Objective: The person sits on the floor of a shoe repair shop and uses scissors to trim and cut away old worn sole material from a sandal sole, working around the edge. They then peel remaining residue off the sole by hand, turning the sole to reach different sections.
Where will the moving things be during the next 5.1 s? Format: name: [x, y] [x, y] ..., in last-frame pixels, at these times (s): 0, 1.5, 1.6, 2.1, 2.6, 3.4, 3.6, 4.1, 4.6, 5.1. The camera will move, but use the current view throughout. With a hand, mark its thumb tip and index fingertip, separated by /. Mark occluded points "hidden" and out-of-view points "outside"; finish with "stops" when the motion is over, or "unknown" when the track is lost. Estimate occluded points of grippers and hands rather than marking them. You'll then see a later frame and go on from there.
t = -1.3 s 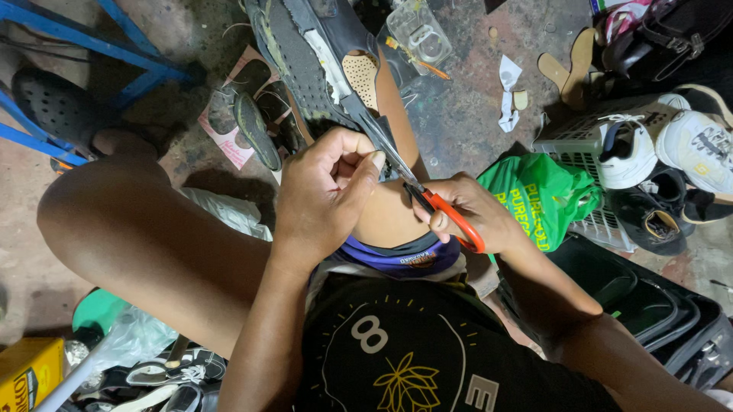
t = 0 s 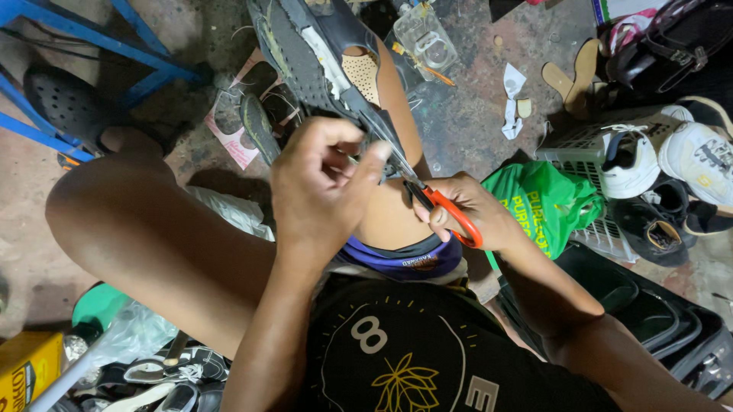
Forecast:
orange-handled scissors: [424, 191] [441, 195] [442, 196] [430, 189] [428, 186] [430, 199] [434, 199] [427, 199] [468, 196] [407, 73]
worn dark gray sandal: [330, 71] [332, 73] [331, 72] [343, 77] [343, 75] [337, 78] [342, 77] [356, 71] [344, 72] [333, 57]
left hand: [381, 152]/[356, 147] [371, 143]/[364, 149] [372, 148]/[367, 148] [385, 153]/[377, 156] [389, 160]/[382, 161] [361, 141]/[339, 141] [358, 119]/[356, 118] [370, 109]/[361, 111] [366, 106]/[356, 111] [342, 94]/[339, 89]
right hand: [429, 218]/[428, 223] [465, 220]/[449, 230] [475, 222]/[444, 233] [439, 219]/[424, 219] [438, 211]/[423, 218] [455, 223]/[429, 233] [457, 226]/[428, 231] [451, 225]/[420, 234] [453, 233]/[434, 218] [370, 120]/[374, 104]

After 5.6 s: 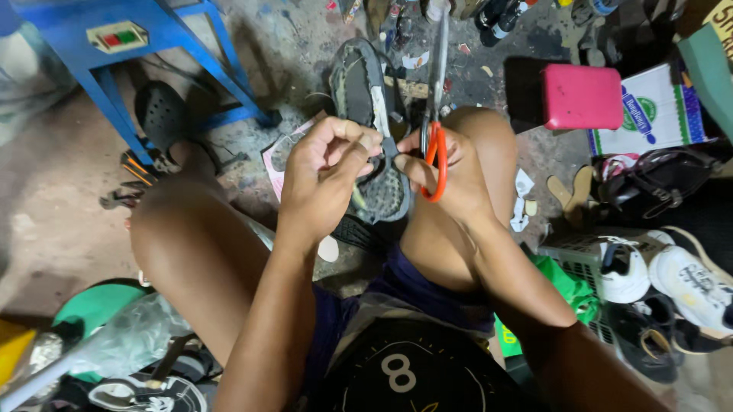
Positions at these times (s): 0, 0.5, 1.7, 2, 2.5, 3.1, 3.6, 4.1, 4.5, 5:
orange-handled scissors: [434, 119] [459, 126] [455, 139] [445, 147] [429, 179] [443, 188] [439, 178] [457, 179] [488, 176] [492, 300]
worn dark gray sandal: [369, 117] [379, 119] [381, 122] [371, 125] [366, 130] [377, 136] [369, 131] [395, 125] [423, 134] [439, 154]
left hand: [362, 146]/[363, 145] [362, 148]/[357, 141] [389, 175]/[375, 162] [387, 167]/[377, 155] [393, 169]/[377, 154] [385, 162]/[375, 156] [379, 158]/[373, 160] [405, 178]/[388, 138] [428, 188]/[418, 151] [437, 192]/[435, 176]
right hand: [399, 160]/[402, 153] [413, 167]/[414, 154] [412, 175]/[414, 163] [406, 177]/[409, 169] [403, 185]/[409, 166] [414, 189]/[410, 181] [398, 193]/[408, 172] [412, 193]/[421, 185] [440, 205]/[453, 194] [509, 320]/[460, 329]

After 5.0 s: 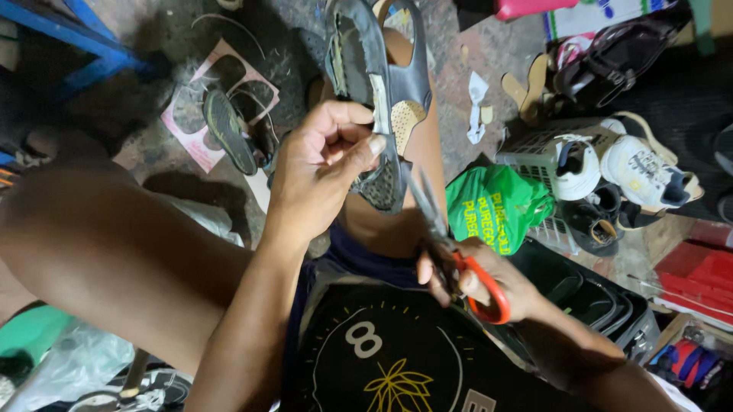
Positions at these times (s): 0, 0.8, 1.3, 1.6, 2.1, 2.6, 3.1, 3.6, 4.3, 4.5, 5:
orange-handled scissors: [454, 252] [422, 226] [424, 228] [424, 230] [430, 225] [429, 225] [433, 222] [424, 225] stops
worn dark gray sandal: [373, 94] [382, 96] [382, 98] [381, 99] [370, 109] [370, 112] [362, 112] [367, 112] [365, 108] [363, 107] [366, 116]
left hand: [379, 144]/[374, 123] [387, 147]/[377, 122] [386, 151]/[381, 140] [384, 159]/[366, 133] [379, 164]/[359, 149] [381, 164]/[362, 151] [375, 166]/[355, 149] [376, 169]/[360, 150] [390, 167]/[357, 136] [380, 162]/[352, 135] [386, 170]/[360, 150]
right hand: [471, 279]/[425, 279] [417, 255]/[409, 253] [423, 259]/[415, 257] [422, 259]/[415, 259] [434, 257]/[430, 259] [428, 253]/[425, 260] [457, 242]/[434, 260] [446, 251]/[420, 264] [437, 252]/[418, 256] [425, 253]/[419, 256] [436, 256]/[420, 255]

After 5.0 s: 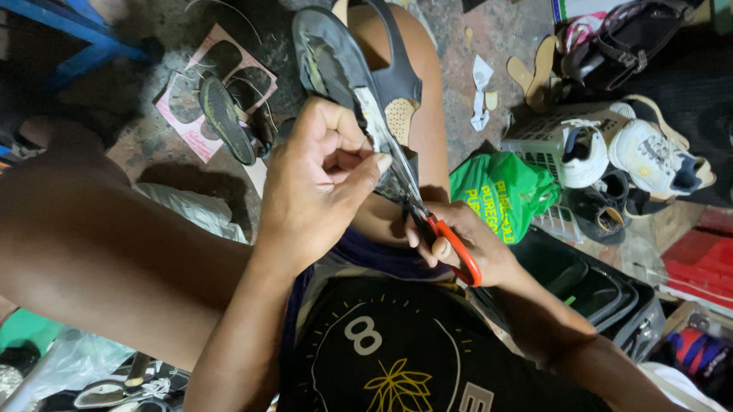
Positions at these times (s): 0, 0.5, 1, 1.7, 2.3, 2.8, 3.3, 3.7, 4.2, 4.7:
orange-handled scissors: [427, 215] [432, 208] [439, 203] [430, 199] [437, 194] [437, 200] [432, 196] stops
worn dark gray sandal: [362, 101] [357, 100] [363, 100] [364, 92] [363, 98] [378, 104] [378, 99] [378, 99] [382, 100] [388, 100]
left hand: [384, 157]/[356, 137] [381, 153]/[352, 139] [388, 159]/[357, 138] [386, 142]/[375, 138] [386, 142]/[384, 142] [397, 156]/[392, 153] [395, 153]/[390, 150] [394, 144]/[378, 137] [395, 147]/[393, 151] [398, 153]/[395, 155]
right hand: [436, 246]/[420, 245] [436, 241]/[432, 239] [438, 233]/[442, 234] [432, 232]/[443, 243] [440, 224]/[437, 229] [436, 228]/[431, 231] [436, 221]/[426, 231] [440, 227]/[420, 231] [450, 239]/[419, 229] [456, 230]/[419, 232]

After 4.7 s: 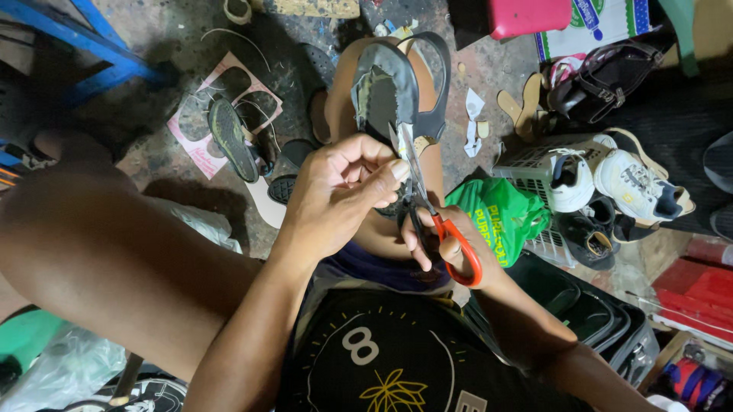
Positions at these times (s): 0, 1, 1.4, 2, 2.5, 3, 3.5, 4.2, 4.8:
left hand: [400, 169]/[397, 171] [401, 172]/[397, 174] [407, 183]/[404, 187] [404, 186]/[403, 185] [394, 178]/[387, 178] [396, 145]/[387, 138] [393, 151]/[387, 151] [400, 163]/[396, 161] [399, 144]/[373, 136]
right hand: [455, 241]/[417, 247] [438, 227]/[417, 245] [455, 226]/[408, 239] [451, 230]/[411, 237] [449, 238]/[411, 237] [439, 237]/[408, 235] [430, 236]/[412, 236] [442, 237]/[411, 234] [434, 232]/[414, 232]

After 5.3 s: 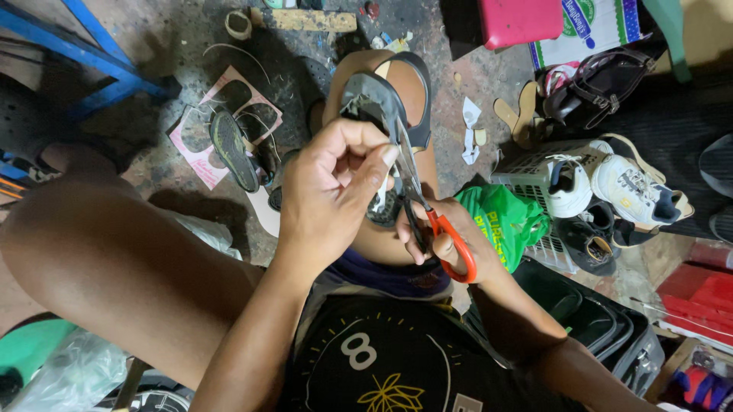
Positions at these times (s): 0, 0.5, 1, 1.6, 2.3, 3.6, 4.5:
orange-handled scissors: [424, 206] [425, 211] [438, 212] [439, 199] [437, 218] [436, 221] [426, 208]
worn dark gray sandal: [378, 124] [375, 126] [384, 127] [404, 130] [424, 140] [431, 145] [419, 134]
left hand: [390, 153]/[388, 147] [385, 151]/[384, 157] [393, 153]/[393, 155] [409, 156]/[405, 161] [420, 166]/[415, 168] [423, 178]/[419, 180] [413, 156]/[402, 165]
right hand: [443, 238]/[408, 239] [433, 245]/[422, 242] [449, 243]/[425, 239] [461, 239]/[419, 229] [464, 255]/[400, 248] [454, 257]/[394, 223] [444, 241]/[397, 241]

